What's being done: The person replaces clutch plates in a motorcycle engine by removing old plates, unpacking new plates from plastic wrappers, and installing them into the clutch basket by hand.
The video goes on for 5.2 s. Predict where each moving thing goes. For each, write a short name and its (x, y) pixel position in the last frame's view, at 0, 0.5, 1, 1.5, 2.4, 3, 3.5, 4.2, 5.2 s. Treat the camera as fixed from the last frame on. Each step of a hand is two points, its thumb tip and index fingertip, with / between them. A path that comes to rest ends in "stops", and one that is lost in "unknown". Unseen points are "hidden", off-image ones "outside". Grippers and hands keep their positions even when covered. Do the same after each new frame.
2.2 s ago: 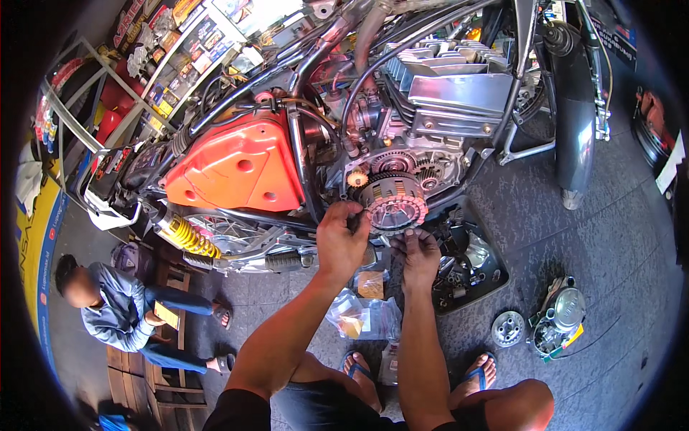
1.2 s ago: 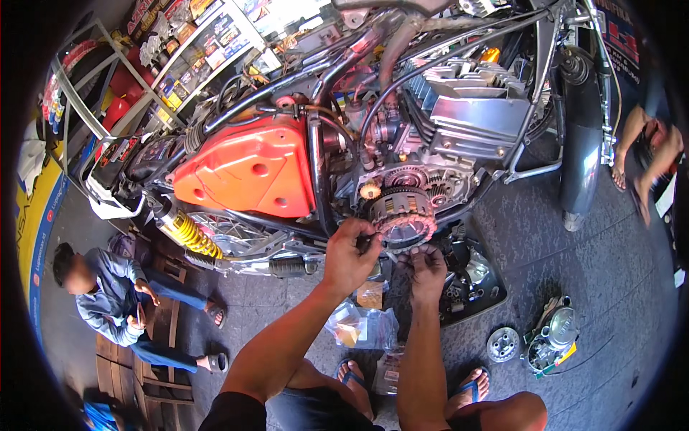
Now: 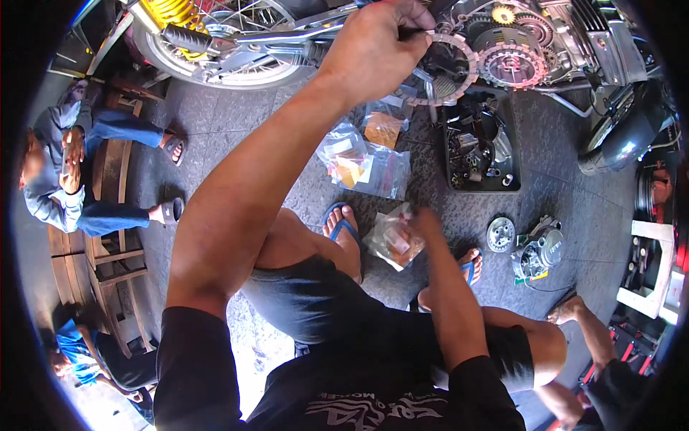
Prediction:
tabbed clutch friction plate: (438, 69) (415, 74) (429, 85) hidden hidden hidden hidden hidden hidden
shiny steel clutch plate with inner teeth: hidden hidden (382, 240) (376, 240) (444, 147) (434, 163) (434, 183) (446, 176) (435, 154)
clear plastic wrapper with orange paper: hidden (383, 238) (381, 240) (373, 240) (447, 145) (436, 157) (435, 179) (449, 172) (442, 147)
flat Yamaha parts bag with white label: (394, 239) (374, 173) stops
left hand: (422, 39)/(423, 29) (407, 53)/(406, 43) (418, 76)/(416, 65) (406, 75)/(404, 68) (433, 127)/(428, 118) (459, 142)/(458, 122) (451, 157)/(449, 139) (462, 145)/(445, 138) (469, 117)/(450, 108)
right hand: (403, 223)/(417, 210) (398, 229)/(412, 215) (401, 236)/(409, 228) (396, 237)/(406, 233) (487, 162)/(475, 145) (485, 144)/(470, 135) (484, 154)/(465, 135) (477, 148)/(487, 146) (489, 150)/(479, 153)

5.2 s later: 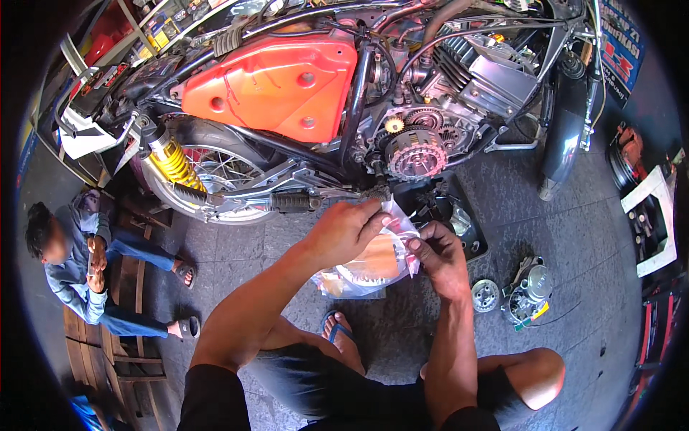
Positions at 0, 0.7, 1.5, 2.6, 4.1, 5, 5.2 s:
shiny steel clutch plate with inner teeth: (372, 256) (374, 265) hidden hidden (400, 222) (384, 224) (400, 239)
clear plastic wrapper with orange paper: (377, 250) (380, 260) (410, 262) (400, 227) (400, 222) (385, 221) (401, 237)
left hand: (388, 222)/(376, 220) (392, 239)/(383, 230) (394, 242)/(382, 232) (385, 227)/(377, 226) (362, 221)/(348, 235) (405, 253)/(393, 248) (384, 220)/(370, 221)
right hand: (414, 239)/(411, 244) (404, 236)/(396, 237) (412, 228)/(406, 244) (410, 229)/(430, 224) (426, 237)/(420, 257) (415, 238)/(417, 228) (427, 236)/(424, 224)

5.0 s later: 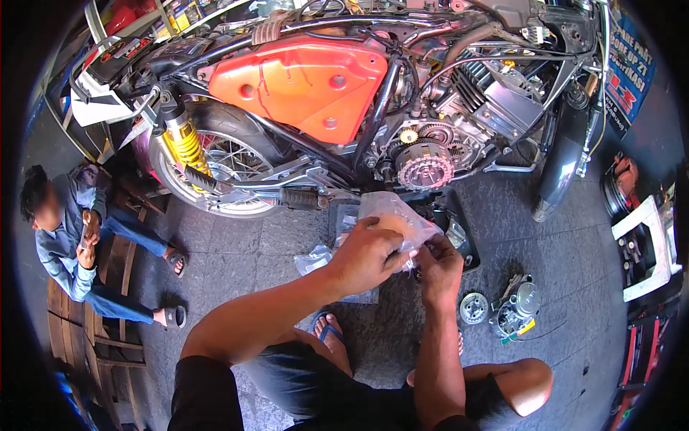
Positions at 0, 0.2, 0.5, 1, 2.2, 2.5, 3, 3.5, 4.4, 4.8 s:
shiny steel clutch plate with inner teeth: (392, 227) (406, 243) (404, 237) (403, 244) (393, 251) (391, 250) (471, 219) (422, 214) (424, 184) (427, 182)
clear plastic wrapper with orange paper: (395, 224) (409, 240) (407, 234) (409, 242) (391, 252) (388, 251) (366, 230) (409, 306) stops
left hand: (411, 256)/(400, 250) (394, 223)/(380, 223) (376, 204)/(380, 212) (388, 219)/(389, 223) (377, 220)/(386, 216) (377, 217)/(384, 213) (348, 210)/(355, 204) (402, 221)/(406, 223) (399, 178)/(400, 171) (407, 184)/(416, 167)
right hand: (419, 244)/(421, 235) (431, 243)/(429, 231) (431, 241)/(430, 225) (413, 247)/(420, 231) (440, 240)/(431, 244) (423, 244)/(422, 239) (494, 234)/(490, 238) (426, 240)/(424, 231) (430, 203)/(421, 203) (426, 199)/(419, 200)

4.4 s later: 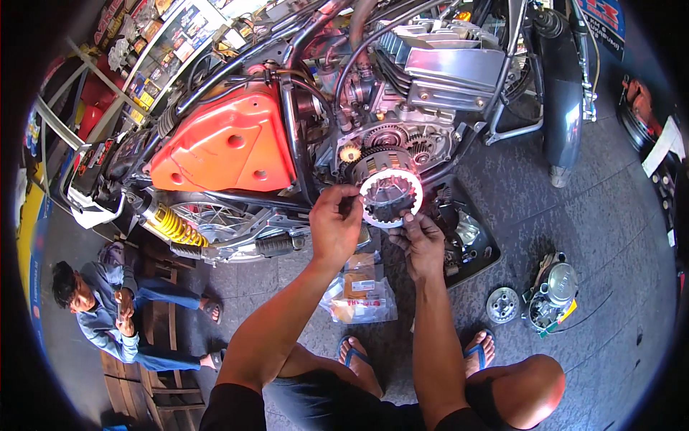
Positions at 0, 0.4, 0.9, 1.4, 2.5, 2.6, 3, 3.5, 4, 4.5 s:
tabbed clutch friction plate: hidden hidden hidden hidden (364, 253) (370, 250) (376, 244) (371, 239) (377, 240) (383, 238)
shiny steel clutch plate with inner teeth: (390, 198) (392, 195) (393, 188) (387, 184) stops
left hand: (360, 200)/(359, 193) (369, 206)/(373, 184) (372, 209)/(371, 180) (368, 208)/(368, 181) (330, 244)/(327, 236) (341, 255)/(341, 245) (336, 237)/(337, 228) (340, 250)/(342, 249) (343, 255)/(349, 253) (336, 253)/(353, 245)
right hand: (409, 214)/(402, 215) (406, 210)/(400, 212) (406, 203)/(410, 202) (410, 207)/(411, 196) (396, 249)/(393, 247) (399, 249)/(396, 247) (410, 246)/(405, 240) (420, 259)/(404, 235) (426, 253)/(417, 229) (428, 250)/(421, 229)

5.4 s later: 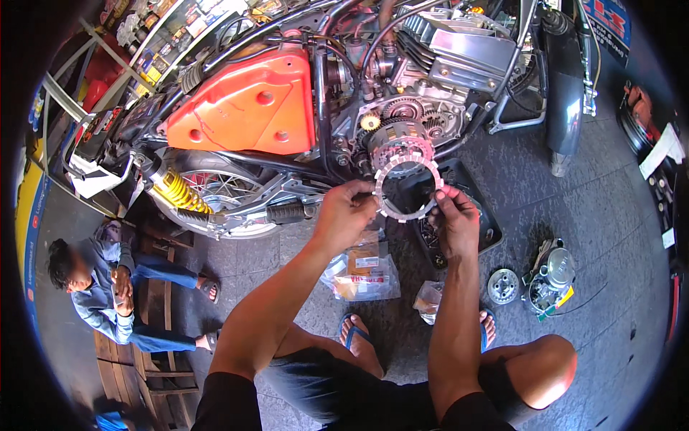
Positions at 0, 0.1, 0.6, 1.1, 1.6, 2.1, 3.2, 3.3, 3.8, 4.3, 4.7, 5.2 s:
tabbed clutch friction plate: (408, 186) (407, 183) (403, 166) (401, 160) stops
left hand: (374, 200)/(376, 195) (376, 195)/(376, 189) (375, 173)/(372, 176) (372, 168)/(364, 173) (372, 168)/(361, 165) (365, 168)/(355, 164) (372, 162)/(362, 162) (367, 162)/(358, 163) (358, 162)/(349, 160) (327, 170)/(325, 174) (314, 167)/(315, 168) (321, 177)/(320, 180)
right hand: (438, 193)/(436, 188) (437, 190)/(437, 185) (431, 173)/(431, 170) (427, 167)/(427, 169) (424, 168)/(427, 172) (419, 171)/(425, 172) (380, 170)/(432, 151) (377, 171)/(429, 150) (414, 200)/(443, 185) (451, 272)/(462, 270) (425, 296)/(438, 292) (439, 271)/(440, 275)

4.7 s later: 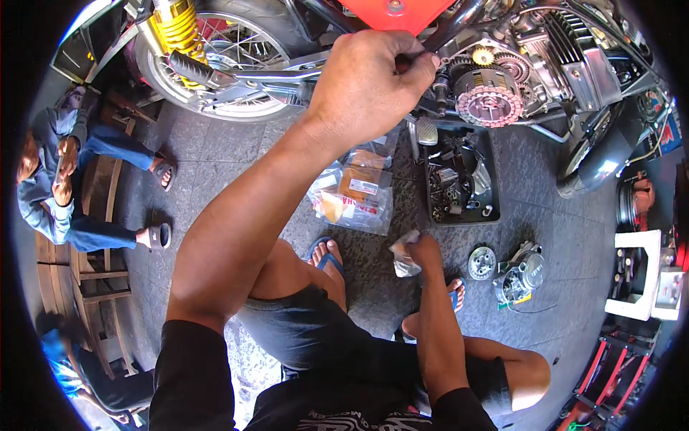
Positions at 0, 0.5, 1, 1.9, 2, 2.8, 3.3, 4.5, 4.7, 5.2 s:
clear plastic wrapper with orange paper: (406, 254) hidden hidden hidden hidden hidden hidden (355, 141) stops
round silver clutch pressure plate: (481, 263) (481, 263) (476, 257) (376, 205) (376, 202) (375, 196) stops
black tray of tools and bolts: (459, 176) (459, 176) (459, 176) (459, 176) (459, 176) (457, 173) (452, 190) (448, 210) stops
left hand: (428, 63)/(418, 63) (432, 79)/(417, 81) (442, 84)/(426, 90) (423, 98)/(406, 103) (416, 98)/(400, 104) (423, 100)/(411, 100) (445, 136)/(431, 132) (458, 415)/(459, 397) stops
right hand: (407, 243)/(418, 243) (427, 223)/(425, 226) (478, 254)/(484, 256) (369, 203)/(370, 202) (368, 200)/(369, 200) (448, 221)/(457, 212) (443, 241)/(446, 239) (459, 235)/(463, 240) (441, 233)/(449, 235) (438, 240)/(447, 237)

